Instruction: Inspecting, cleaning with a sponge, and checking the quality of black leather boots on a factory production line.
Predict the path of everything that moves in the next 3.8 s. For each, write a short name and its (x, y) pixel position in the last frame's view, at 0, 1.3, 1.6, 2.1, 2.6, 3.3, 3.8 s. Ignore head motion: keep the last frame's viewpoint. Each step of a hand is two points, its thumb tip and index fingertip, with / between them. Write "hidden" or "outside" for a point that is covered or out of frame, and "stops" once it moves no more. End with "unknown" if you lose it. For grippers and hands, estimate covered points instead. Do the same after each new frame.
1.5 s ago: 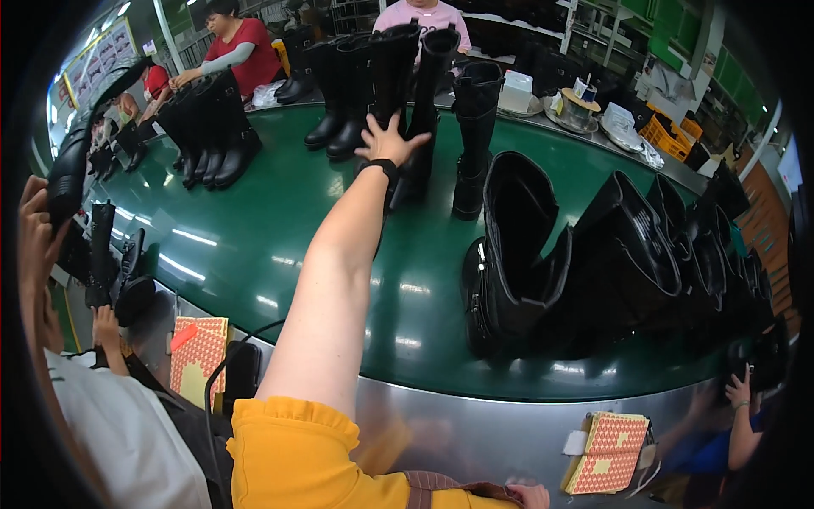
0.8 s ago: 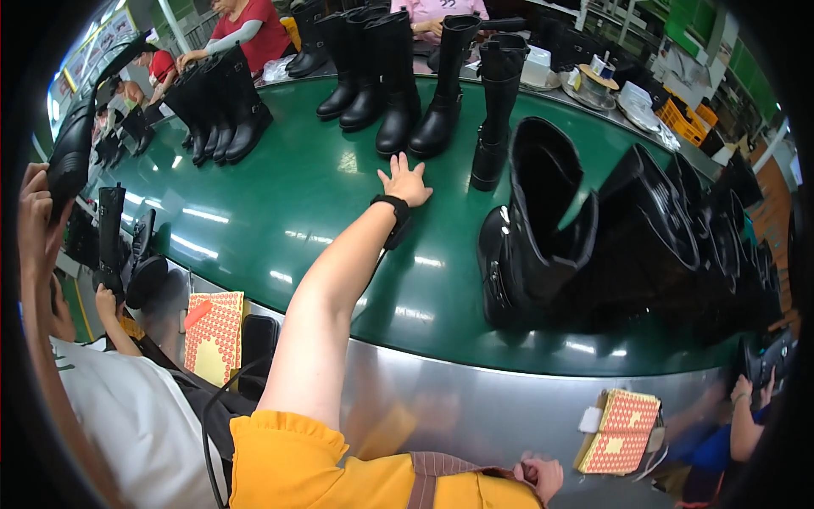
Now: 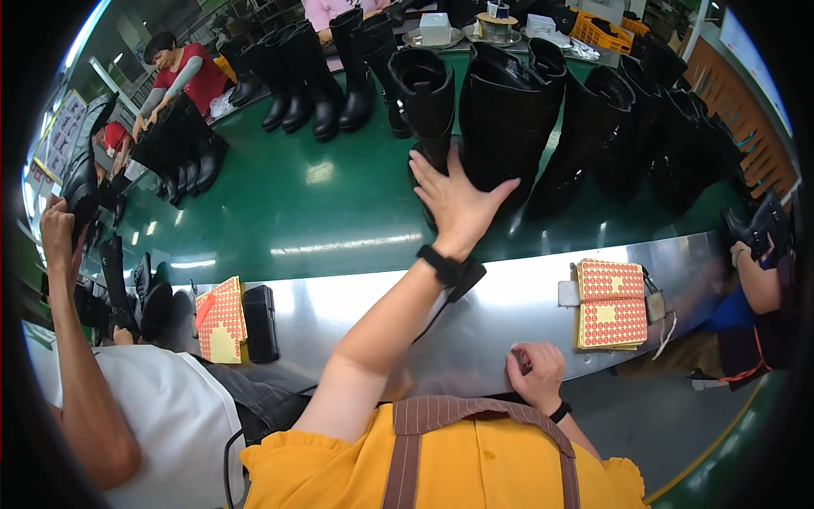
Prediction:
black quilted leather boot: (429, 121) (412, 243) (396, 283) (407, 305) (404, 302) (361, 264) (362, 253)
black quilted leather boot: (502, 127) (615, 266) (632, 285) stops
left hand: (513, 188)/(451, 148) (438, 315)/(378, 307) (401, 326)/(239, 333) (403, 463)/(409, 430) (381, 445)/(371, 405) (438, 351)/(425, 331) (439, 344)/(424, 321)
right hand: (514, 355)/(518, 353) (572, 318)/(582, 307) (569, 392)/(595, 377) (467, 214)/(452, 236) (508, 208)/(476, 246) (447, 333)/(454, 339) (466, 358)/(459, 348)

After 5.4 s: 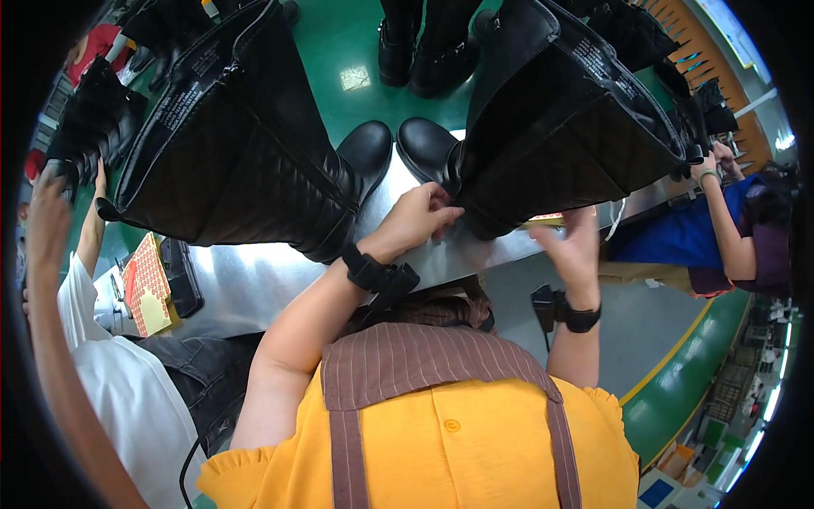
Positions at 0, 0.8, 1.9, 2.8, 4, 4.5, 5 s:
black quilted leather boot: (248, 153) (248, 153) (248, 153) (248, 153) (248, 153) (304, 150) (360, 264)
black quilted leather boot: (553, 127) (558, 105) (483, 128) (475, 142) (547, 163) (504, 146) (478, 278)
left hand: (459, 214)/(448, 210) (474, 141)/(486, 168) (431, 162)/(491, 170) (450, 194)/(495, 202) (343, 281)/(306, 269) (388, 242)/(369, 230) (380, 196)/(403, 188)
right hand: (521, 222)/(559, 173) (474, 207)/(494, 177) (454, 297)/(526, 182) (552, 175)/(509, 135) (465, 252)/(479, 222) (408, 247)/(422, 217) (487, 177)/(452, 170)

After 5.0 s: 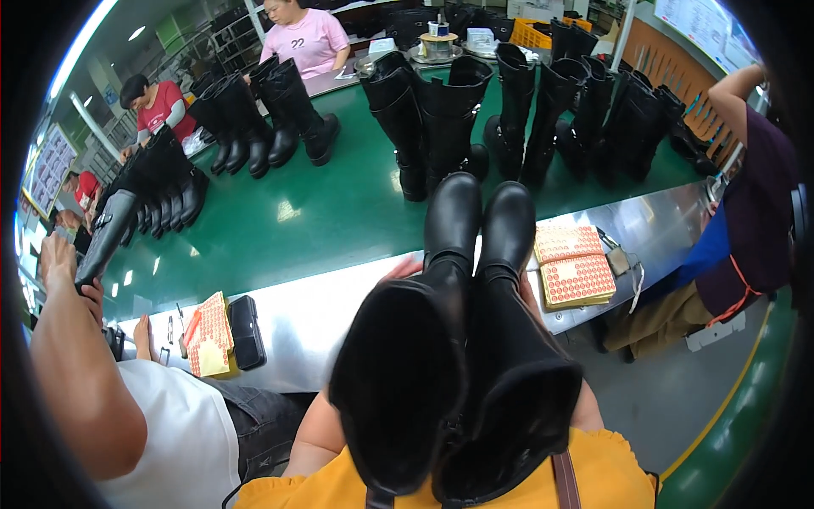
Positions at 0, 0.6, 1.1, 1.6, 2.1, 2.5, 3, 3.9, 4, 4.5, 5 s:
black quilted leather boot: (413, 337) (410, 198) (387, 210) (385, 201) (380, 189) (398, 195) (396, 215) (388, 246) (388, 246) (373, 234) (347, 218)
black quilted leather boot: (509, 350) (510, 206) (453, 221) (449, 202) (464, 176) (446, 188) (434, 214) (488, 216) stops
small tan cleaning sponge: (618, 261) (618, 261) (618, 261) (618, 261) (618, 261) (618, 261) (618, 261) (618, 260) (618, 259) (639, 239) (392, 275)
left hand: (430, 287)/(448, 282) (379, 285)/(414, 274) (362, 290)/(392, 276) (364, 291)/(391, 276) (368, 294)/(386, 277) (377, 294)/(415, 287) (380, 307)/(411, 300) (333, 292)/(275, 243) (361, 320)/(278, 237) (381, 228)/(366, 209) (325, 199)/(318, 162)
right hand: (516, 269)/(488, 266) (529, 274)/(492, 267) (521, 274)/(496, 264) (522, 278)/(494, 271) (516, 285)/(498, 274) (511, 281)/(477, 278) (484, 285)/(452, 288) (604, 250)/(613, 245) (617, 263)/(632, 253) (632, 242)/(635, 233) (379, 279)/(394, 262)

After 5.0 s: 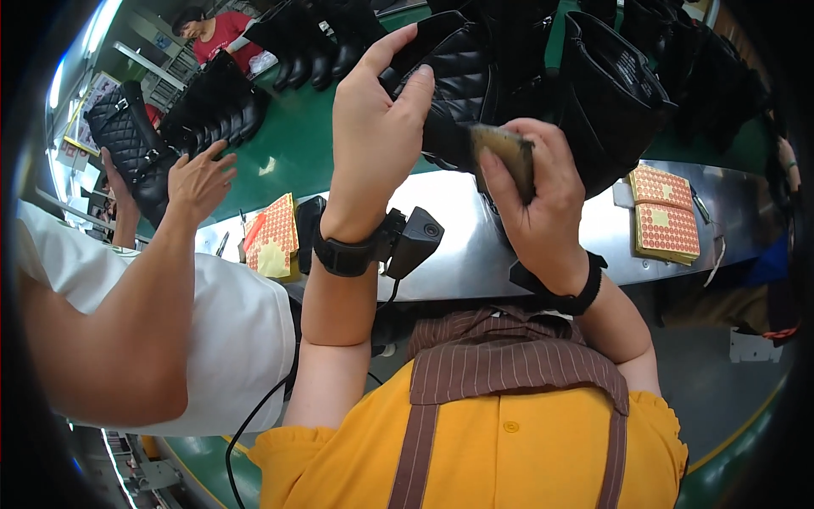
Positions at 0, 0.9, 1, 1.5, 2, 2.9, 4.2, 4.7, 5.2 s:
black quilted leather boot: (452, 95) (466, 98) (468, 97) (467, 88) (480, 93) (466, 137) (591, 147) (596, 58) outside
black quilted leather boot: (604, 108) (604, 108) (604, 108) (604, 108) (604, 108) (603, 131) (620, 212) (643, 146) outside
small tan cleaning sponge: (504, 162) (556, 112) (542, 142) (532, 141) (653, 293) (706, 222) hidden hidden (711, 215)
left hand: (429, 70)/(420, 34) (464, 154)/(442, 23) (467, 151)/(445, 29) (468, 139)/(449, 23) (484, 153)/(460, 16) (546, 228)/(479, 175) (559, 216)/(548, 177) (418, 123)/(407, 76) (439, 167)/(440, 167)
right hand: (485, 167)/(503, 151) (516, 122)/(528, 109) (508, 134)/(527, 113) (522, 122)/(538, 117) (619, 250)/(624, 228) (698, 220)/(717, 204) (646, 178)/(640, 46) (712, 32)/(711, 18) unknown

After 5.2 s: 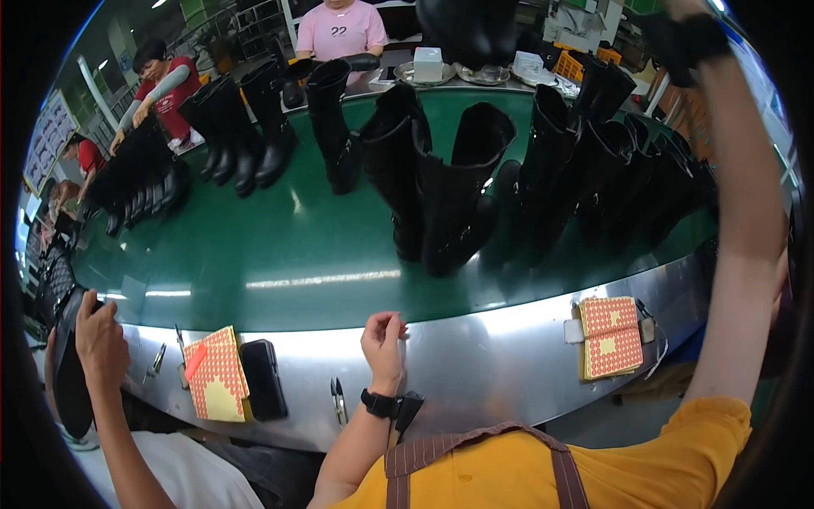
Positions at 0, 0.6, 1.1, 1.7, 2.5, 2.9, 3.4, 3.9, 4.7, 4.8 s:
black quilted leather boot: (445, 25) (454, 106) (448, 98) stops
black quilted leather boot: (490, 28) (477, 110) (515, 196) stops
black quilted leather boot: (397, 165) (397, 165) (397, 165) (483, 312) (414, 312) (409, 339) (440, 345) (409, 309) (375, 302) (372, 300)
black quilted leather boot: (460, 191) (460, 191) (460, 191) (562, 281) (602, 309) (611, 281) (625, 299) stops
left hand: (394, 316)/(395, 315) (396, 332)/(396, 332) (399, 319)/(400, 320) (499, 366)/(454, 300) (449, 373)/(434, 347) (456, 417)/(332, 366) (486, 419)/(461, 387) (438, 381)/(422, 419) (438, 385)/(426, 370) (439, 380)/(424, 367)
right hand: outside (465, 61)/(465, 55) (384, 203)/(382, 121) (537, 403)/(537, 380) (614, 376)/(671, 323) (550, 352)/(560, 341) (555, 364)/(545, 351) (475, 292)/(473, 302) (448, 372)/(456, 386) (450, 368)/(457, 386)

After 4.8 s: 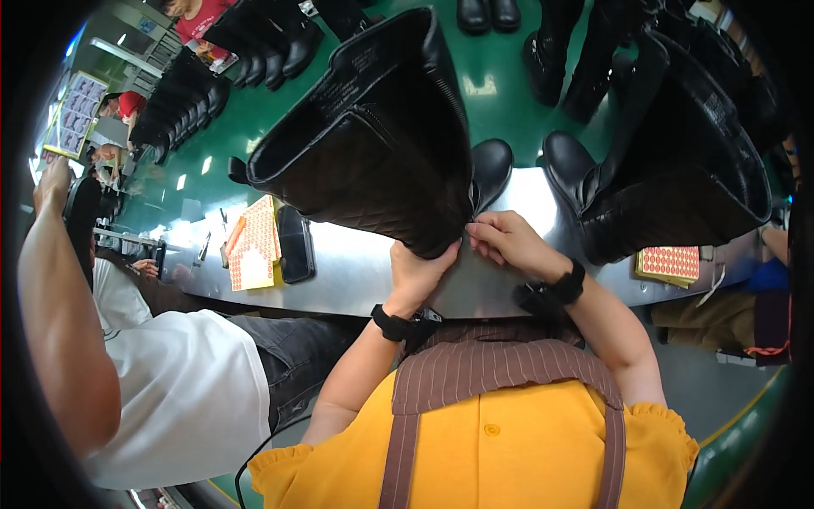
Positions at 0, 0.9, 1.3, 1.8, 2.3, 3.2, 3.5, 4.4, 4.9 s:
black quilted leather boot: (382, 146) (379, 110) (427, 97) (418, 114) (415, 110) (431, 73) (436, 95) (397, 109) (417, 134)
left hand: (456, 243)/(443, 229) (425, 219)/(382, 159) (479, 261)/(381, 159) (480, 277)/(360, 135) (445, 234)/(458, 174) (471, 221)/(370, 162) (457, 211)/(375, 177) (427, 201)/(341, 192) (452, 231)/(381, 214)
right hand: (458, 221)/(467, 245) (464, 212)/(466, 127) (444, 225)/(457, 142) (446, 234)/(456, 156) (460, 246)/(468, 160) (441, 208)/(469, 127) (441, 196)/(449, 159) (482, 254)/(488, 220) (400, 230)/(442, 140)

